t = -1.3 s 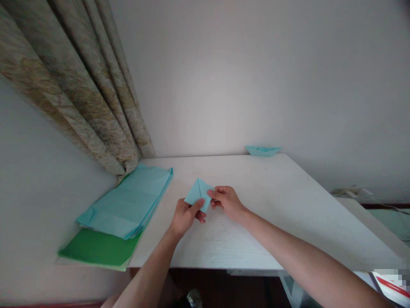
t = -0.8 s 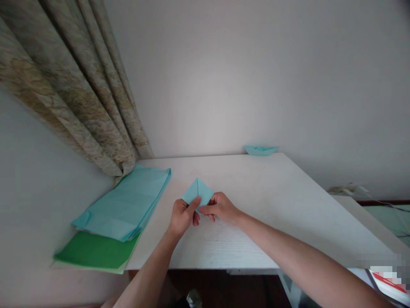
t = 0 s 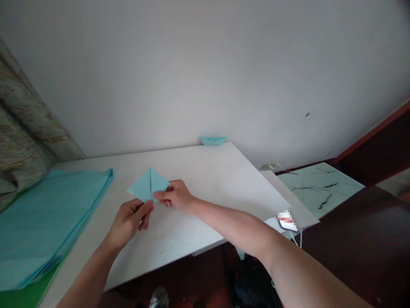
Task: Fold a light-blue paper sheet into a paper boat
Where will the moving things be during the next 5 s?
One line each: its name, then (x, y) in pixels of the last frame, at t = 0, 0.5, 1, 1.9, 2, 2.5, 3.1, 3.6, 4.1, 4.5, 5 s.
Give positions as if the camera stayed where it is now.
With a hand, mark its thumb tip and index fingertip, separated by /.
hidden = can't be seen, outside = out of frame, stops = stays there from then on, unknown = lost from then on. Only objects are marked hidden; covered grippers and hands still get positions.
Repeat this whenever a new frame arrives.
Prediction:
light-blue folded paper boat: (149, 186) (144, 194) (147, 200) (157, 218) (154, 215) (155, 217) (150, 199) (158, 218) (151, 216) (145, 206) (155, 202)
left hand: (156, 202)/(152, 215) (153, 201)/(153, 204) (150, 198)/(151, 203) (160, 212)/(155, 222) (157, 210)/(152, 220) (156, 210)/(145, 229) (150, 197)/(152, 200) (159, 207)/(149, 220) (151, 198)/(146, 213) (139, 194)/(137, 208) (154, 205)/(146, 222)
right hand: (155, 194)/(163, 199) (155, 195)/(163, 198) (153, 199)/(161, 200) (151, 202)/(150, 198) (151, 204)/(151, 199) (149, 205)/(155, 206) (155, 190)/(163, 195) (150, 202)/(157, 207) (149, 203)/(164, 210) (146, 210)/(153, 212) (153, 194)/(159, 195)

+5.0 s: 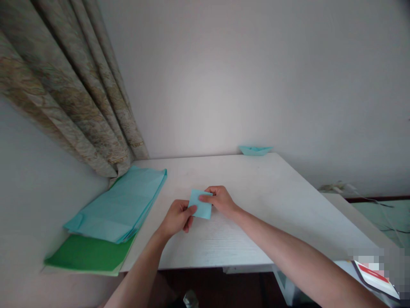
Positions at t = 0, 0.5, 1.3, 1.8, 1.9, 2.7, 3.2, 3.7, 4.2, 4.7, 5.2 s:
light-blue folded paper boat: (201, 204) (196, 193) (198, 207) (197, 208) (197, 208) (197, 205) (197, 204) (201, 196) (199, 201) (194, 190) (193, 194)
left hand: (200, 206)/(193, 220) (194, 199)/(190, 212) (192, 208)/(189, 218) (195, 198)/(195, 199) (196, 198)/(197, 199) (193, 195)/(195, 195) (192, 195)/(194, 193) (183, 188)/(186, 188) (194, 195)/(195, 192) (177, 186)/(177, 189) (173, 185)/(172, 187)
right hand: (199, 197)/(203, 199) (195, 204)/(195, 204) (199, 200)/(199, 189) (196, 204)/(201, 207) (196, 201)/(199, 206) (199, 195)/(199, 203) (200, 194)/(203, 204) (205, 187)/(203, 192) (204, 190)/(202, 198) (212, 181)/(212, 189) (200, 196)/(199, 188)

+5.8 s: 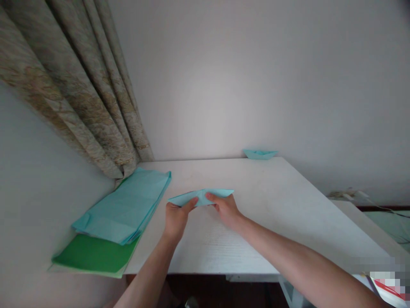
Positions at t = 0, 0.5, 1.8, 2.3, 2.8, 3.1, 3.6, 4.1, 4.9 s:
light-blue folded paper boat: (201, 198) (207, 196) (206, 207) (212, 202) (202, 197) (198, 200) (205, 209) (201, 210) (202, 208)
left hand: (198, 198)/(196, 194) (185, 190)/(196, 200) (205, 196)/(203, 211) (215, 190)/(215, 205) (199, 185)/(197, 199) (194, 187)/(194, 201) (205, 192)/(204, 206) (206, 193)/(205, 208) (202, 191)/(199, 205)
right hand: (207, 195)/(208, 194) (213, 189)/(214, 188) (210, 188)/(211, 195) (221, 182)/(221, 197) (203, 205)/(208, 218) (198, 214)/(207, 224) (210, 190)/(213, 205) (202, 208)/(210, 222) (201, 206)/(209, 221)

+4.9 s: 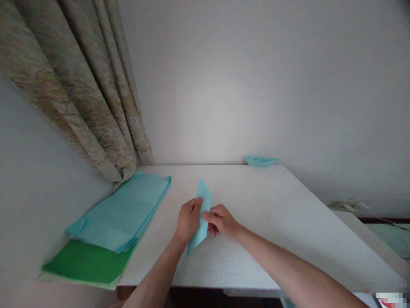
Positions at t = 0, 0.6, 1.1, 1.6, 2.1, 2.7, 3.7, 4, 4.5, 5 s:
light-blue folded paper boat: (202, 216) (204, 217) (197, 213) (201, 214) (202, 221) (199, 231) (211, 241) (212, 235) (220, 212) (198, 199)
left hand: (203, 198)/(199, 212) (203, 200)/(202, 214) (194, 195)/(192, 211) (199, 198)/(197, 213) (201, 203)/(201, 217) (208, 214)/(204, 230) (218, 221)/(210, 231) (218, 227)/(209, 235) (218, 234)/(213, 238) (189, 195)/(186, 194)
right hand: (201, 214)/(209, 230) (209, 199)/(214, 215) (200, 231)/(207, 235) (203, 220)/(210, 226) (206, 207)/(211, 216) (211, 206)/(218, 219) (209, 201)/(219, 211) (214, 195)/(223, 206) (227, 183)/(233, 195) (215, 191)/(217, 197)

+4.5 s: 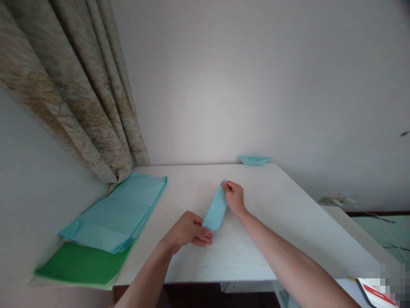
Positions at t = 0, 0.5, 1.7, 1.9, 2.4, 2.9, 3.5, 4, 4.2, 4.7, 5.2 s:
light-blue folded paper boat: (216, 210) (193, 198) (196, 195) (192, 194) (188, 190) (196, 194) (195, 194) (195, 192) (195, 192) (227, 169) (254, 161)
left hand: (213, 231)/(209, 234) (185, 193)/(182, 193) (184, 191)/(185, 191) (177, 189)/(179, 191) (175, 189)/(173, 189) unknown
right hand: (223, 182)/(228, 193) (210, 189)/(212, 195) (218, 184)/(213, 189) (217, 186)/(211, 188) (213, 194)/(213, 188) (204, 204)/(199, 192) (204, 204)/(197, 201) (205, 203)/(198, 197) (202, 206)/(195, 202) (233, 175)/(228, 174) (259, 164)/(255, 165)

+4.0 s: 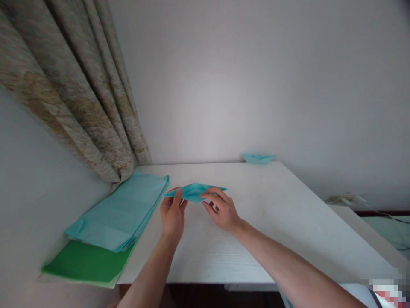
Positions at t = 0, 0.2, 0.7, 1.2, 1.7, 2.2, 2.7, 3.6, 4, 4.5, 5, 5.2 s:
light-blue folded paper boat: (195, 192) (195, 192) (229, 168) (257, 160) (259, 161) (257, 165) stops
light-blue folded paper boat: (259, 158) (259, 158) (259, 158) (259, 158) (259, 158) (252, 154) (252, 151) (236, 153) (262, 165) (302, 196) (334, 220) (364, 219)
left hand: (181, 190)/(181, 190) (182, 190)/(184, 192) (185, 192)/(186, 191) (187, 191)/(189, 190) (187, 191)/(189, 189) (189, 191)/(190, 190) (190, 190)/(191, 190) (214, 207)/(209, 196) (247, 266)/(259, 246) (244, 253)/(252, 248) (239, 267)/(249, 249) (207, 272)/(217, 241)
right hand: (206, 203)/(200, 197) (204, 206)/(196, 201) (236, 174)/(231, 173) (263, 163)/(258, 163) (262, 166)/(259, 163) (263, 160)/(260, 156) (250, 157)/(249, 159) (241, 156)/(240, 157) (286, 193)/(280, 187) unknown

